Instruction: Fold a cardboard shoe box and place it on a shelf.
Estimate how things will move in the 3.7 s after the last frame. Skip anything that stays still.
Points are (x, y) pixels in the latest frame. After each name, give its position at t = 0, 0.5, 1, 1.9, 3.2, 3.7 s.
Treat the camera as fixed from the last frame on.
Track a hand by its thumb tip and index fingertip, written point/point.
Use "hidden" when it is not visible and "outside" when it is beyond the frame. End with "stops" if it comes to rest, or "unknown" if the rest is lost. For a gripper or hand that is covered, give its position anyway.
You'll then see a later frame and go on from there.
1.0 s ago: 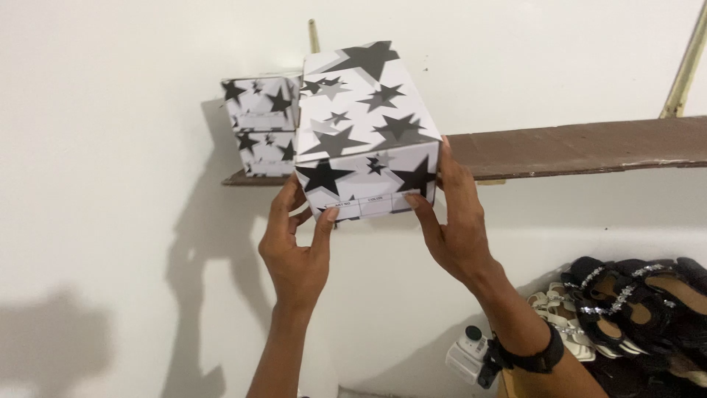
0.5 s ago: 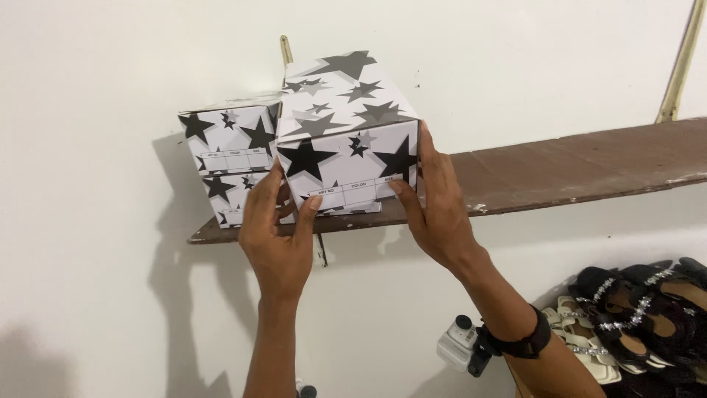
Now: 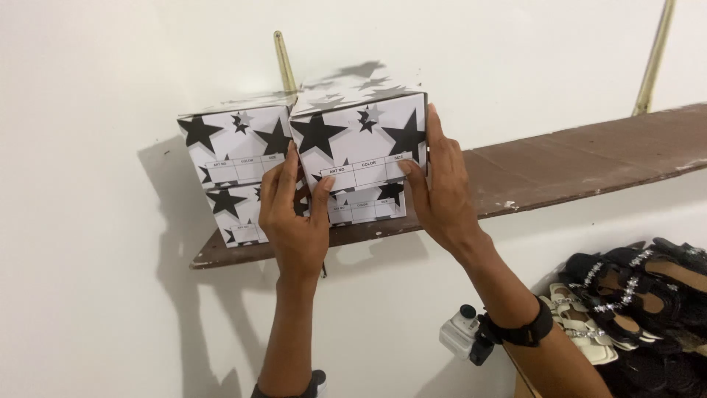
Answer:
white shoe box with black stars: (360, 133) (356, 134) (357, 144) (371, 148) hidden hidden
left hand: (331, 178)/(294, 145) (325, 168)/(293, 138) (337, 178)/(306, 151) (369, 218)/(358, 182) outside outside
right hand: (399, 162)/(433, 111) (398, 160)/(430, 112) (398, 164)/(426, 121) (387, 224)/(389, 182) outside unknown

